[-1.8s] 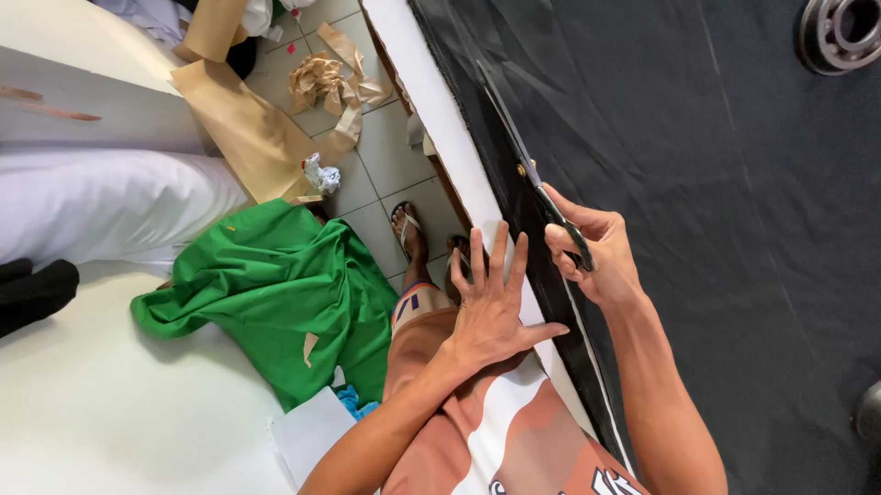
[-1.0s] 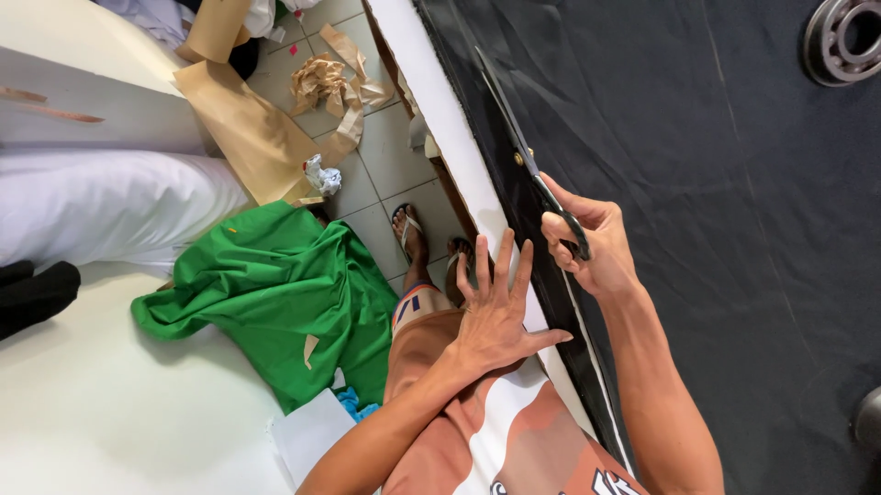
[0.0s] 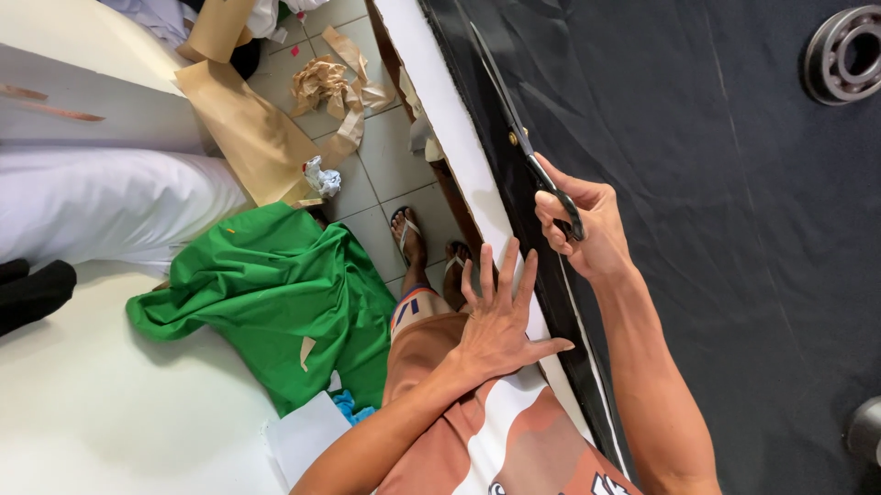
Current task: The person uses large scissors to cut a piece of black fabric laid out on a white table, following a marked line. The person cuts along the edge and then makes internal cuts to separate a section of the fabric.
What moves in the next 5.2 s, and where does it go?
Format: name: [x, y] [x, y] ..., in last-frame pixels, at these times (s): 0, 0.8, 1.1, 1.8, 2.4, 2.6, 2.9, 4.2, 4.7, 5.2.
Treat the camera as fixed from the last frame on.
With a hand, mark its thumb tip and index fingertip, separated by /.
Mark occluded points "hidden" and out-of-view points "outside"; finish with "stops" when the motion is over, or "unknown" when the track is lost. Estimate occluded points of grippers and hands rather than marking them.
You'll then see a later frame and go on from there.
large black-handled scissors: [522, 138] [513, 117] [510, 112] [504, 91] [499, 79] [496, 77] [495, 78] [589, 129] [632, 112] [631, 117]
left hand: [574, 346]/[537, 253] [574, 345]/[538, 252] [574, 344]/[538, 252] [573, 345]/[536, 253] [574, 347]/[537, 253] [575, 346]/[537, 253] [575, 346]/[537, 253] [339, 224]/[324, 240] [367, 162]/[353, 173] [361, 87]/[385, 81]
right hand: [537, 197]/[537, 159] [529, 176]/[528, 140] [521, 176]/[523, 136] [519, 147]/[518, 112] [514, 134]/[513, 101] [510, 135]/[512, 100] [507, 140]/[511, 101] [559, 199]/[591, 164] [590, 176]/[623, 146] [562, 153]/[611, 146]

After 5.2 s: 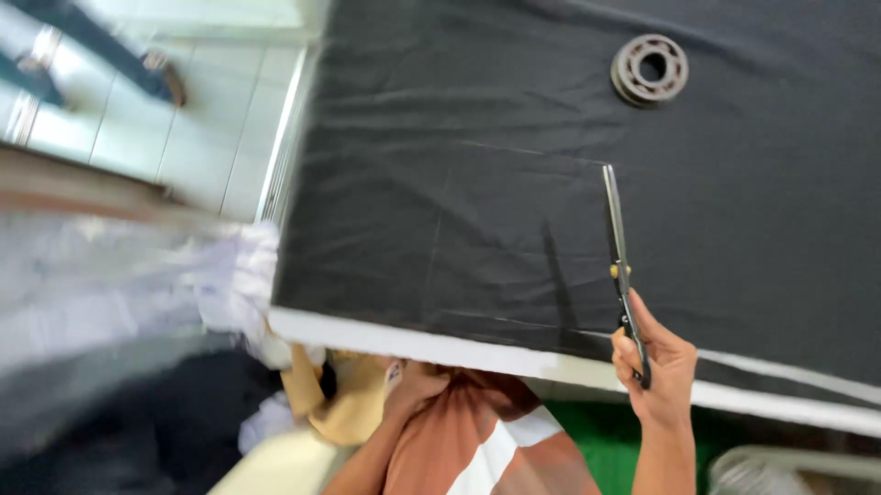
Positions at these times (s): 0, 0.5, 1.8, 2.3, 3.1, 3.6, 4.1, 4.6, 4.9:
large black-handled scissors: [621, 271] [498, 380] [412, 392] [412, 399] [412, 390] [410, 388] [411, 380] [417, 365] [417, 368]
left hand: [447, 377]/[447, 349] [364, 380]/[374, 362] [392, 305]/[394, 304] stops
right hand: [617, 338]/[631, 292] [468, 450]/[502, 405] [378, 446]/[413, 414] [377, 462]/[411, 423] [379, 446]/[415, 413] [377, 438]/[410, 409] [376, 437]/[412, 400] [383, 421]/[416, 386] [383, 422]/[417, 387]

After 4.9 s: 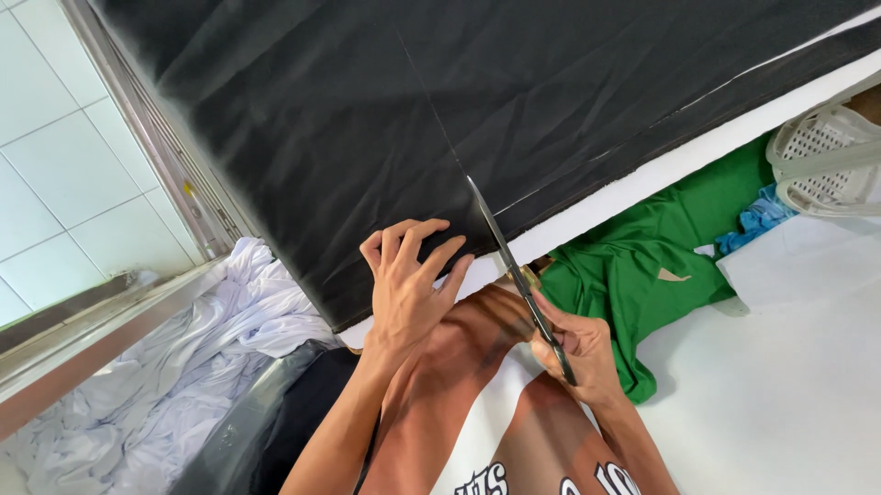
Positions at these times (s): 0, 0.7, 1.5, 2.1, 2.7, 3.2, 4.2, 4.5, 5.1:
large black-handled scissors: [519, 278] [508, 252] [500, 230] [493, 213] [486, 197] [485, 187] [465, 153] [463, 155] [451, 133]
right hand: [527, 345]/[532, 294] [518, 324]/[524, 270] [508, 303]/[513, 250] [507, 283]/[507, 232] [504, 270]/[506, 222] [502, 261]/[505, 212] [481, 224]/[482, 175] [479, 231]/[483, 182] [468, 208]/[470, 160]

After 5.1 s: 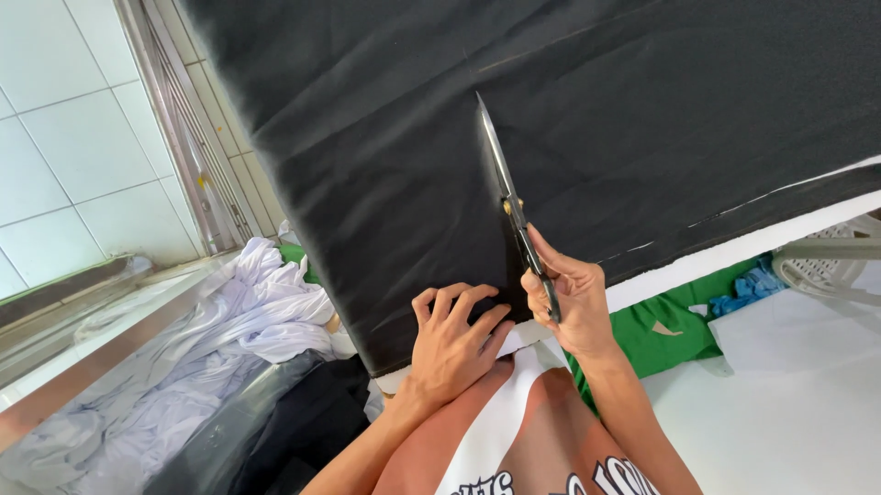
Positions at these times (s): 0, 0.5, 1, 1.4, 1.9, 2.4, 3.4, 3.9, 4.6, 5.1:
large black-handled scissors: [513, 206] [509, 189] [510, 190] [509, 191] [599, 286] [734, 352] outside outside outside outside
narrow black fabric strip: [820, 194] [820, 194] [820, 194] [820, 194] [820, 194] [786, 193] outside outside outside outside
left hand: [507, 317]/[504, 312] [508, 318]/[504, 312] [508, 318]/[503, 311] [508, 319]/[503, 312] [522, 324]/[516, 310] [553, 292]/[548, 286] outside outside outside unknown
right hand: [521, 278]/[527, 233] [522, 262]/[526, 218] [524, 261]/[526, 217] [516, 262]/[523, 216] [601, 357]/[610, 308] [692, 403]/[726, 373] [840, 389]/[864, 371] [876, 344]/outside outside outside

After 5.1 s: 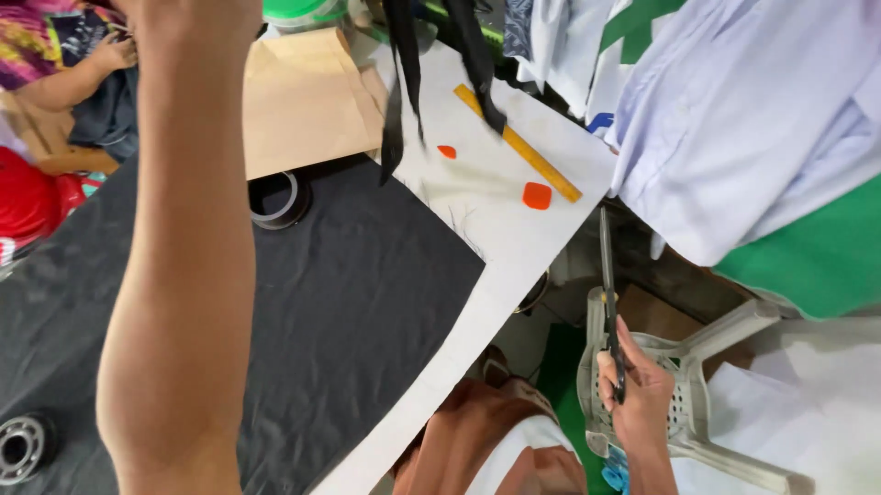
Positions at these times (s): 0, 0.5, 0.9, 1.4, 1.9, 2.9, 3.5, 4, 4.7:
large black-handled scissors: [610, 300] [559, 297] [540, 346] [548, 339] [510, 331] [516, 336] [503, 324] [517, 334] [497, 317]
narrow black fabric strip: [356, 291] [397, 188] [425, 118] stops
right hand: [601, 358]/[620, 321] [568, 357]/[574, 317] [559, 398]/[559, 356] [587, 386]/[570, 348] [542, 372]/[531, 339] [547, 381]/[539, 343] [531, 368]/[521, 332] [545, 379]/[539, 340] [528, 365]/[515, 327]

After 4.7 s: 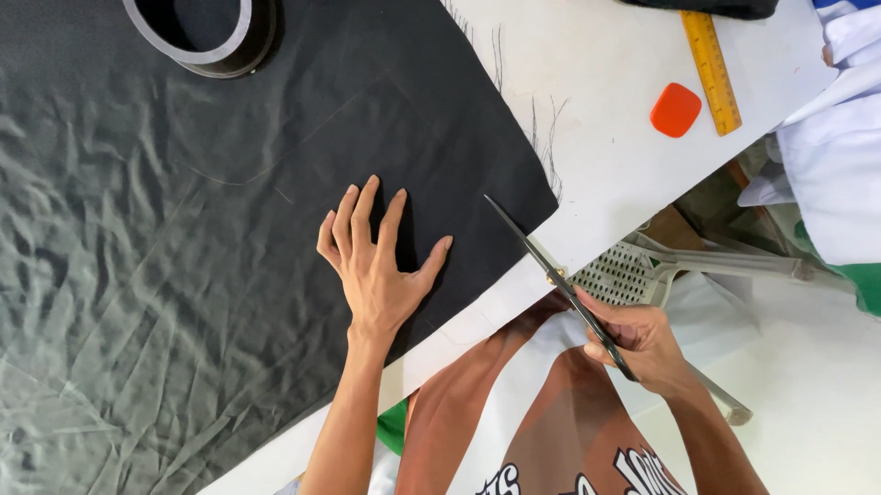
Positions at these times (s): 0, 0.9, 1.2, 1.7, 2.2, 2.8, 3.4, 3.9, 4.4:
large black-handled scissors: [555, 275] [545, 264] [554, 272] [537, 251] [536, 250] [534, 247] [521, 232] [513, 218] [513, 220]
right hand: [584, 350]/[577, 296] [575, 338]/[569, 285] [583, 346]/[578, 294] [565, 326]/[559, 272] [566, 326]/[559, 269] [564, 323]/[558, 266] [548, 302]/[541, 248] [540, 293]/[535, 236] [538, 293]/[532, 235]

